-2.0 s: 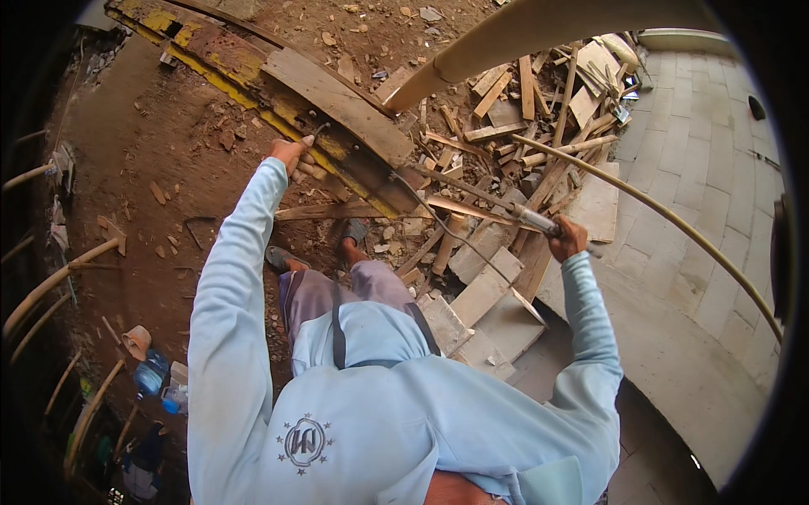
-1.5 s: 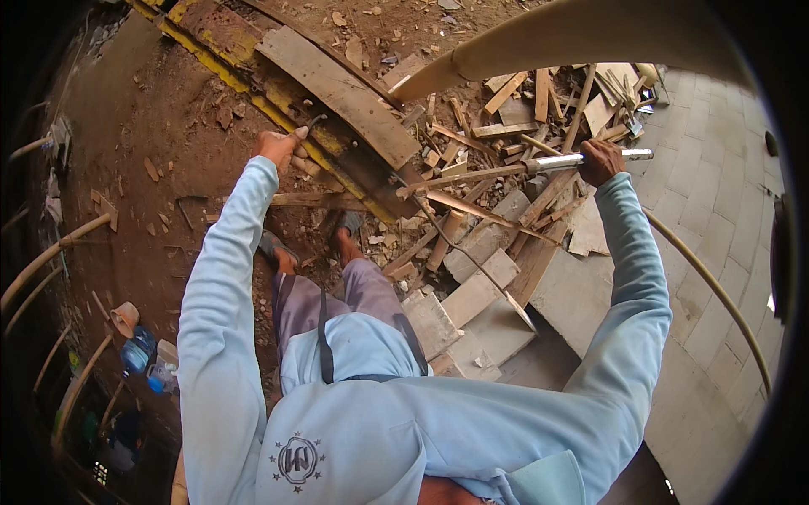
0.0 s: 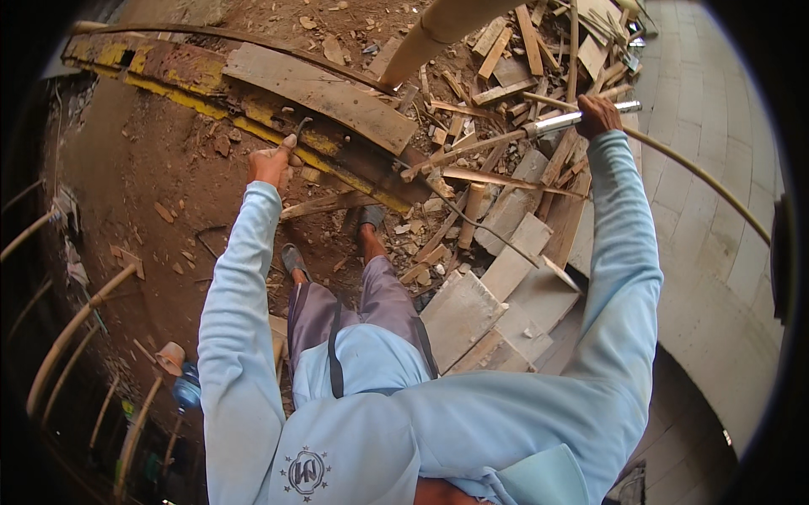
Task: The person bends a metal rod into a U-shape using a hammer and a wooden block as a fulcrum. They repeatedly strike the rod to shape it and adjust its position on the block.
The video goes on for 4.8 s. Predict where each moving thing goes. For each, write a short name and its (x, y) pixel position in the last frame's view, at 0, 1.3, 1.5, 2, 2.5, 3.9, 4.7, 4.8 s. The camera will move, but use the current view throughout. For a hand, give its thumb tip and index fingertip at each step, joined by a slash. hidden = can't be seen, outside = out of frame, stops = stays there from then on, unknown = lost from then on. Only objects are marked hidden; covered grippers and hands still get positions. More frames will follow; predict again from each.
thin bent metal rod: (392, 159) (394, 142) (400, 146) (398, 146) (401, 148) (415, 171) (405, 199) (440, 191)
long metal rebar bending wrench: (525, 131) (473, 236) (476, 238) (467, 246) (434, 261) (476, 311) (494, 314) (542, 361)
left hand: (295, 134)/(292, 163) (292, 111)/(296, 135) (298, 115)/(299, 140) (297, 118)/(297, 137) (303, 114)/(304, 133) (301, 118)/(308, 122) (302, 128)/(305, 127) (283, 175)/(290, 164)
right hand: (582, 109)/(584, 104) (505, 291)/(514, 284) (503, 291)/(514, 285) (491, 296)/(500, 291) (445, 317)/(452, 315) (407, 335)/(401, 322) (408, 351)/(414, 330) (462, 389)/(462, 365)

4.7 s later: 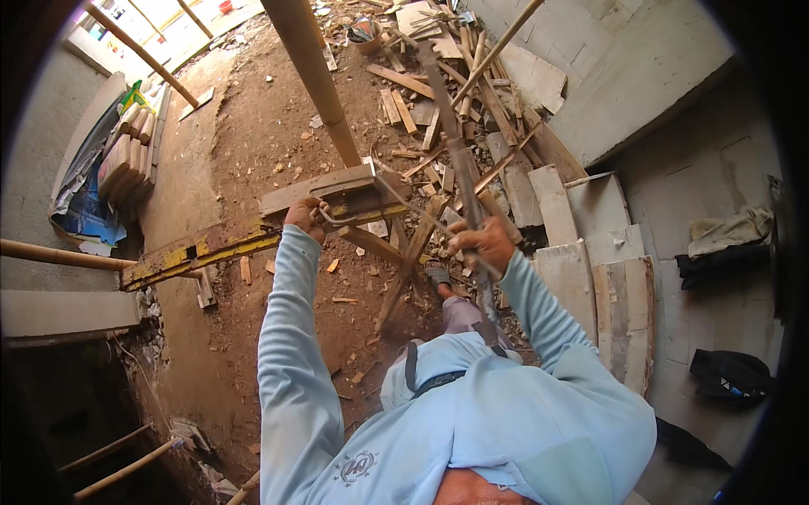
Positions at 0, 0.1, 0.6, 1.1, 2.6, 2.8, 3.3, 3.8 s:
thin bent metal rod: (374, 177) (367, 149) (336, 185) (314, 249) (238, 270) (233, 268) (206, 250) (227, 259)
long metal rebar bending wrench: (463, 174) (499, 152) (529, 135) (483, 137) (415, 241) (402, 239) (384, 260) (359, 269)
left hand: (315, 200)/(317, 199) (319, 218)/(322, 218) (312, 187)/(302, 163) (312, 238)/(316, 243) (223, 258)/(233, 272) (219, 258)/(228, 276) (192, 243)/(203, 250) (214, 255)/(226, 254)
right hand: (450, 243)/(445, 233) (491, 221)/(478, 212) (542, 232)/(517, 214) (500, 194)/(489, 197) (472, 325)/(483, 309) (461, 333)/(473, 317) (432, 343)/(429, 315) (396, 341)/(392, 304)

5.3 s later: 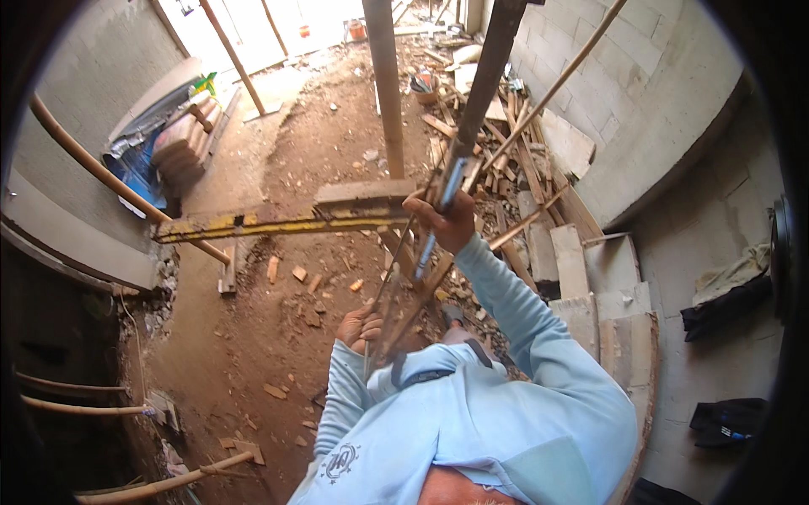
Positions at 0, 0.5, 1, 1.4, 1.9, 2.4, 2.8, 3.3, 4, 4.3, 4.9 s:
thin bent metal rod: (386, 280) (334, 320) (342, 306) (354, 296) (371, 271) (390, 308) (366, 293) (374, 278) stops
long metal rebar bending wrench: (465, 139) (399, 154) (438, 158) (456, 166) (456, 160) (479, 204) (491, 291) (494, 286) (490, 279) (491, 279) (483, 284)
left hand: (367, 301)/(378, 300) (360, 306)/(382, 305) (360, 302)/(345, 294) (373, 314)/(371, 309) (356, 293)/(359, 296) (386, 316)/(377, 325) (365, 295)/(357, 295) (375, 279)/(364, 283) stops
right hand: (413, 201)/(425, 205) (425, 201)/(438, 195) (430, 207)/(443, 205) (451, 203)/(461, 202) (448, 199)/(460, 205) (482, 254)/(496, 259) (506, 314)/(519, 328) (506, 298)/(521, 310) (514, 296)/(508, 289) (517, 298)/(509, 287) (500, 305)/(498, 293)

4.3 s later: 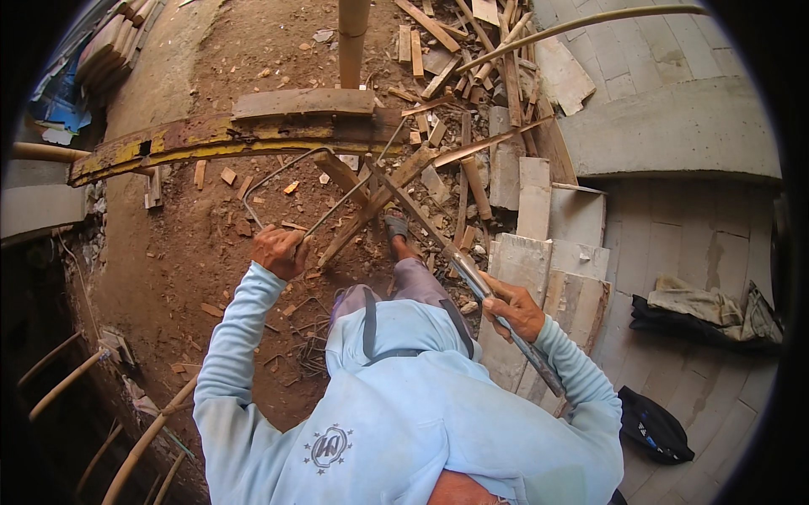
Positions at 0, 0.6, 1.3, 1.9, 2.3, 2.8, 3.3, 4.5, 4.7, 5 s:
thin bent metal rod: (307, 234) (305, 227) (304, 229) (247, 229) (278, 163) (275, 162) (281, 155) (282, 145) stops
long metal rebar bending wrench: (458, 261) (448, 272) (448, 281) (430, 122) (420, 87) (371, 93) (375, 95) (389, 102) stops
left hand: (307, 239)/(299, 242) (305, 231)/(294, 238) (308, 236)/(291, 246) (271, 150)/(260, 176) (281, 177)/(282, 177) (278, 182)/(274, 180) (278, 178)/(277, 174) (282, 147)/(291, 169) (284, 145)/(295, 170) (282, 140)/(287, 166)
right hand: (487, 302)/(477, 274) (466, 312)/(463, 282) (454, 323)/(460, 284) (438, 189)/(456, 178) (423, 137)/(442, 130) (422, 121)/(428, 114) (417, 126)/(427, 118) (413, 139)/(427, 133) (415, 138)/(427, 131) (424, 135)/(435, 127)

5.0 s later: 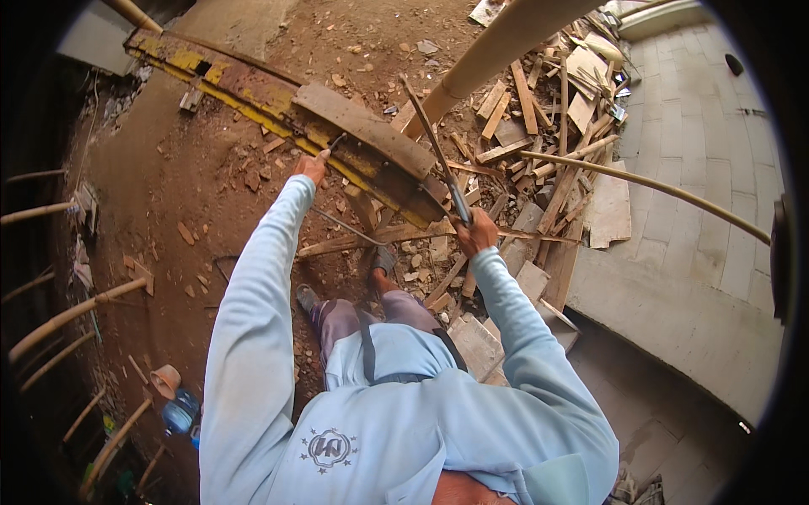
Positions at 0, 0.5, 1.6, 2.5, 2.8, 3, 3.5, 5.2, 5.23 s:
thin bent metal rod: (329, 149) (325, 153) (324, 155) (330, 144) (330, 146) (330, 151) (320, 161) (313, 171) (312, 170)
long metal rebar bending wrench: (446, 170) (514, 216) (515, 188) (513, 225) (495, 259) (502, 257) (488, 262) (440, 301) (442, 301)
left hand: (328, 146)/(319, 170) (329, 148)/(321, 175) (326, 154)/(309, 185) (332, 148)/(318, 182) (334, 148)/(321, 180) (324, 163)/(319, 179) (373, 231)/(404, 248) (372, 233)/(374, 242) (371, 233)/(373, 241)
right hand: (455, 220)/(469, 217) (555, 222)/(558, 217) (543, 178)/(543, 171) (544, 231)/(546, 229) (520, 280)/(524, 277) (525, 280)/(528, 277) (496, 277)/(519, 284) (440, 318)/(457, 330) (440, 317)/(457, 329)

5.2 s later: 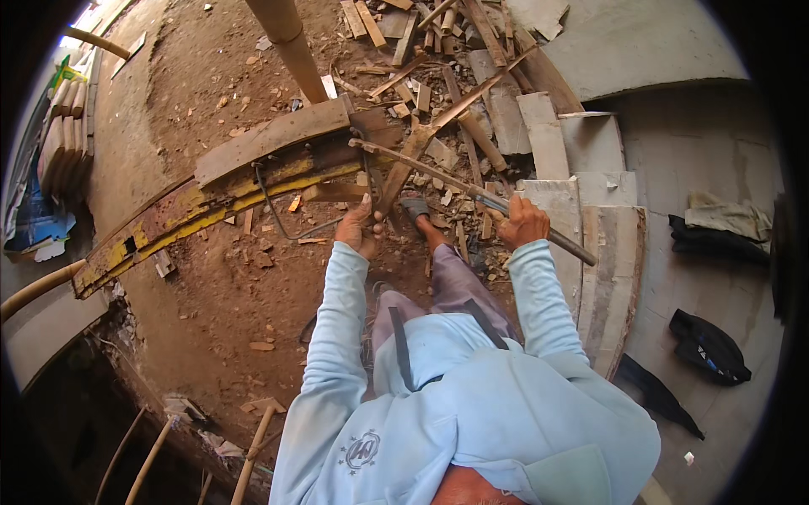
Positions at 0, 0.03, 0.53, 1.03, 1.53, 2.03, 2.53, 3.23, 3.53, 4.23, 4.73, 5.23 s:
thin bent metal rod: (271, 205) (269, 204) (281, 213) (287, 217) (260, 206) (411, 257) (340, 309) (354, 422) (363, 427) (367, 404) (386, 377) (383, 316)
long metal rebar bending wrench: (478, 193) (479, 191) (484, 167) (425, 133) (500, 141) (505, 149) (394, 212) (508, 322) (518, 381) (512, 240) (495, 216) (488, 164)
left hand: (365, 197)/(376, 202) (365, 198)/(374, 203) (364, 193)/(370, 196) (303, 207)/(314, 203) (259, 186)/(268, 169) (390, 290)/(383, 272) (317, 249)/(305, 233) (227, 331)/(263, 345) (233, 336)/(273, 342) (266, 348)/(292, 346) (323, 309)/(319, 290) (360, 283)/(358, 266)
right hand: (492, 208)/(516, 204) (491, 207)/(515, 203) (517, 187)/(520, 176) (441, 202)/(457, 202) (469, 221)/(477, 224) (424, 233)/(425, 232) (414, 283)/(425, 276) (422, 377)/(442, 372) (429, 412)/(443, 407) (444, 295)/(448, 297) (445, 258)/(457, 258) (440, 196)/(450, 198)

